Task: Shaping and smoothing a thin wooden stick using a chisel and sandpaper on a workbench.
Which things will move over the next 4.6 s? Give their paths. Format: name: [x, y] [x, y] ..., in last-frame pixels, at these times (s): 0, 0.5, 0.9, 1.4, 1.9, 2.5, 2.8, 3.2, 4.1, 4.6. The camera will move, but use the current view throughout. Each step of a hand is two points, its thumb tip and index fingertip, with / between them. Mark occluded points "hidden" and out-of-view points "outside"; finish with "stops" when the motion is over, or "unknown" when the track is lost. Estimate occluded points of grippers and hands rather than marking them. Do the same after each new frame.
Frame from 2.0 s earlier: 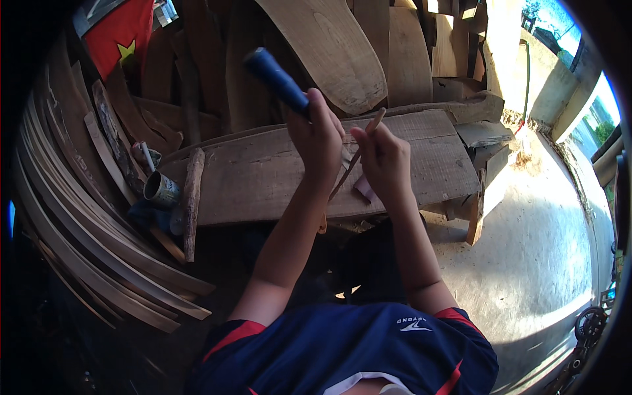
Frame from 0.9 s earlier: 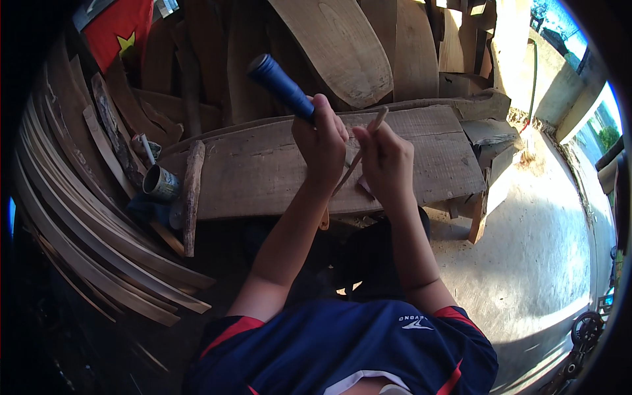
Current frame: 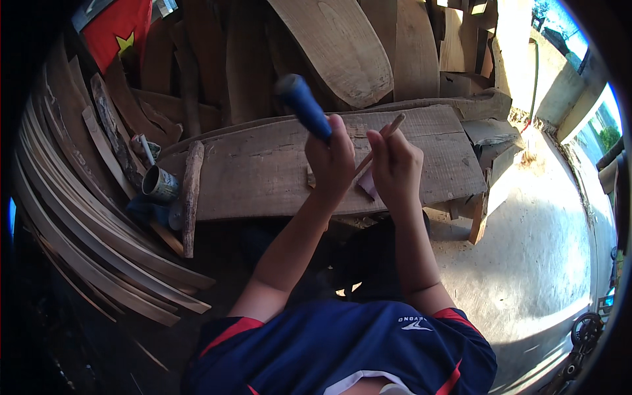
blue-handled chisel: [322, 130] [339, 146] [287, 190] [273, 248] [302, 238] [296, 237] [312, 252] [279, 194] [307, 146] [311, 155]
thin wooden stick: [372, 154] [403, 167] [381, 156] [374, 194] [399, 190] [399, 182] [394, 175] [372, 162] [356, 164] [354, 168]
left hand: [336, 117]/[339, 138] [351, 133]/[351, 149] [291, 176]/[296, 193] [274, 235]/[276, 252] [307, 226]/[308, 244] [298, 236]/[303, 232] [327, 236]/[321, 241] [231, 178]/[270, 178] [257, 99]/[281, 116] [276, 108]/[293, 127]
right hand: [374, 135]/[378, 143] [411, 153]/[408, 162] [352, 178]/[355, 175] [383, 215]/[374, 210] [409, 188]/[401, 184] [430, 160]/[411, 150] [467, 153]/[421, 164] [423, 108]/[392, 143] [383, 121]/[360, 154] [380, 122]/[358, 156]

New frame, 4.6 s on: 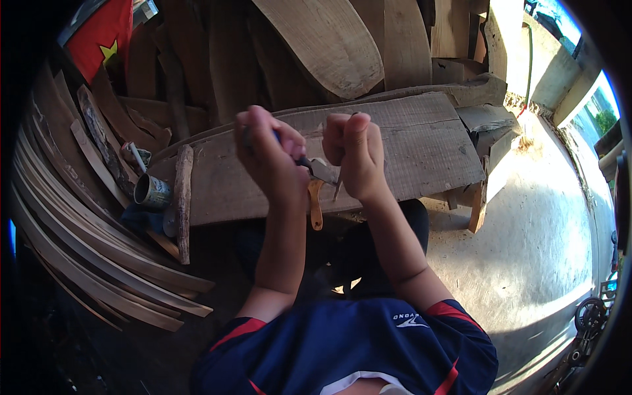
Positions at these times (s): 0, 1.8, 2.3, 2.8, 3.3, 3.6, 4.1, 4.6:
blue-handled chisel: [296, 156] [313, 160] [312, 159] [315, 158] [313, 154] [313, 157] [316, 152] [309, 158]
thin wooden stick: [343, 168] [354, 164] [356, 164] [356, 162] [351, 166] stops
left hand: [255, 108]/[275, 126] [304, 116]/[309, 135] [314, 126]/[320, 143] [309, 118]/[313, 138] [305, 105]/[311, 127] [306, 110]/[310, 132] [316, 112]/[319, 132] [311, 114]/[315, 136]
right hand: [368, 116]/[347, 153] [392, 117]/[365, 150] [398, 121]/[367, 150] [400, 123]/[370, 152] [392, 129]/[364, 157] [396, 130]/[367, 158] stops

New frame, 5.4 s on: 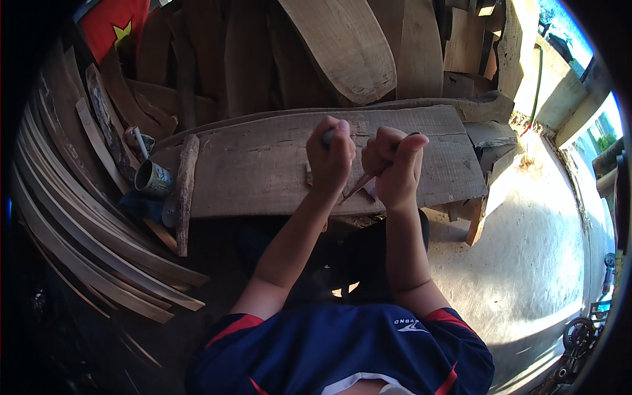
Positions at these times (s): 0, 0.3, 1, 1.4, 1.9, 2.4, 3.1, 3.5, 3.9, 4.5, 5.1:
blue-handled chisel: [333, 156] [339, 160] [325, 159] [329, 160] [328, 164] [339, 165] [327, 162] [329, 169] [328, 169] [332, 162] [333, 152]
thin wooden stick: [372, 174] [374, 172] [370, 171] [377, 175] [380, 175] [378, 180] [382, 178] [390, 181] [391, 179] [386, 174] [392, 172]
left hand: [343, 122]/[344, 140] [348, 132]/[345, 148] [328, 122]/[330, 140] [335, 127]/[337, 146] [329, 123]/[335, 143] [343, 135]/[346, 152] [326, 128]/[329, 147] [334, 132]/[337, 151] [334, 137]/[337, 154] [324, 125]/[328, 143] [284, 99]/[306, 121]
right hand: [427, 142]/[391, 163] [424, 142]/[389, 164] [418, 139]/[386, 161] [430, 144]/[394, 164] [435, 141]/[393, 164] [422, 160]/[388, 173] [431, 156]/[387, 177] [445, 162]/[400, 181] [445, 162]/[399, 181] [439, 160]/[393, 180] [457, 150]/[414, 170]

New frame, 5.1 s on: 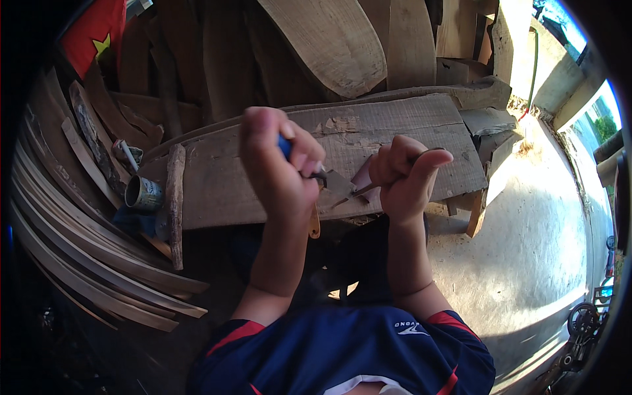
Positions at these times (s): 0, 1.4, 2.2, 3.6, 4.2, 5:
thin wooden stick: [380, 183] [379, 195] [364, 206] [363, 199] [361, 210] [357, 210]
left hand: [249, 113]/[278, 134] [279, 119]/[292, 141] [325, 134]/[326, 155] [306, 118]/[311, 138] [314, 121]/[316, 143] [315, 126]/[317, 152]
right hand: [454, 157]/[406, 177] [434, 178]/[387, 198] [416, 202]/[379, 201] [423, 197]/[386, 200] [415, 215]/[383, 210] [403, 213]/[372, 216]

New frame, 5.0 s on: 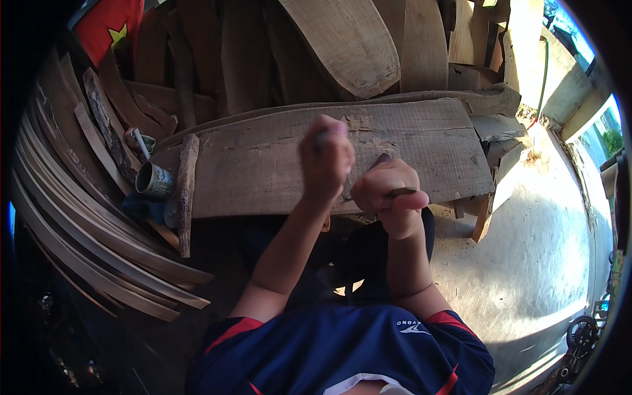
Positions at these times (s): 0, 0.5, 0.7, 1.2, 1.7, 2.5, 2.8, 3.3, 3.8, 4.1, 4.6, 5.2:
thin wooden stick: [373, 197] [385, 189] [382, 190] [380, 189] [384, 187] [381, 185] [381, 182] [383, 187] [384, 186] [378, 179] stops
left hand: [334, 118]/[336, 142] [334, 116]/[335, 136] [342, 117]/[344, 136] [335, 117]/[337, 138] [337, 119]/[338, 140] [339, 132]/[339, 150] [316, 120]/[321, 142] [336, 121]/[338, 142] [342, 131]/[343, 149] [340, 123]/[341, 142] [337, 125]/[337, 144] [325, 130]/[328, 147]
right hand: [418, 198]/[386, 206] [437, 184]/[396, 197] [435, 182]/[395, 197] [436, 183]/[399, 191] [441, 179]/[397, 192] [443, 179]/[405, 188] [440, 171]/[401, 185] [439, 177]/[397, 190] [442, 182]/[404, 188] [436, 170]/[398, 182] [437, 162]/[400, 178] [443, 153]/[395, 173]

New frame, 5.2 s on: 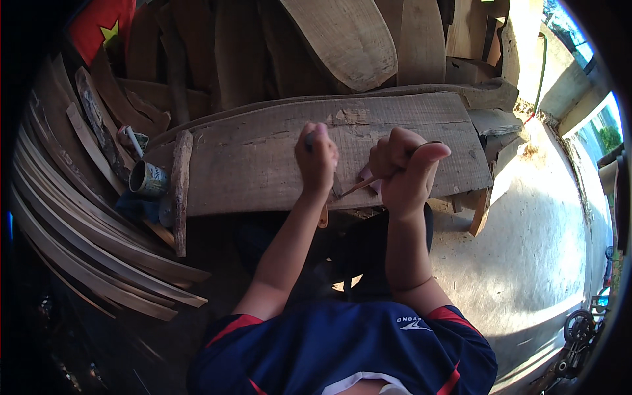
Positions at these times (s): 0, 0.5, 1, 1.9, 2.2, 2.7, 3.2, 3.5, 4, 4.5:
blue-handled chisel: [318, 158] [320, 176] [332, 168] [335, 166] [332, 157] [337, 155] [339, 155] [342, 156] [318, 183] [299, 240]
thin wooden stick: [380, 176] [372, 180] [376, 187] [391, 186] [394, 176] [394, 177] [382, 177] [383, 175] [396, 192] [408, 224]
left hand: [321, 126]/[325, 143] [302, 152]/[318, 153] [325, 142]/[338, 160] [331, 138]/[342, 159] [325, 125]/[337, 149] [334, 130]/[344, 153] [343, 136]/[349, 156] [352, 138]/[354, 157] [317, 168]/[324, 178] [274, 243]/[283, 251]
right hand: [446, 151]/[395, 170] [412, 161]/[383, 157] [415, 183]/[386, 172] [442, 184]/[408, 175] [447, 159]/[408, 158] [444, 158]/[407, 159] [425, 155]/[390, 159] [427, 159]/[394, 159] [459, 195]/[424, 184] [470, 240]/[458, 238]

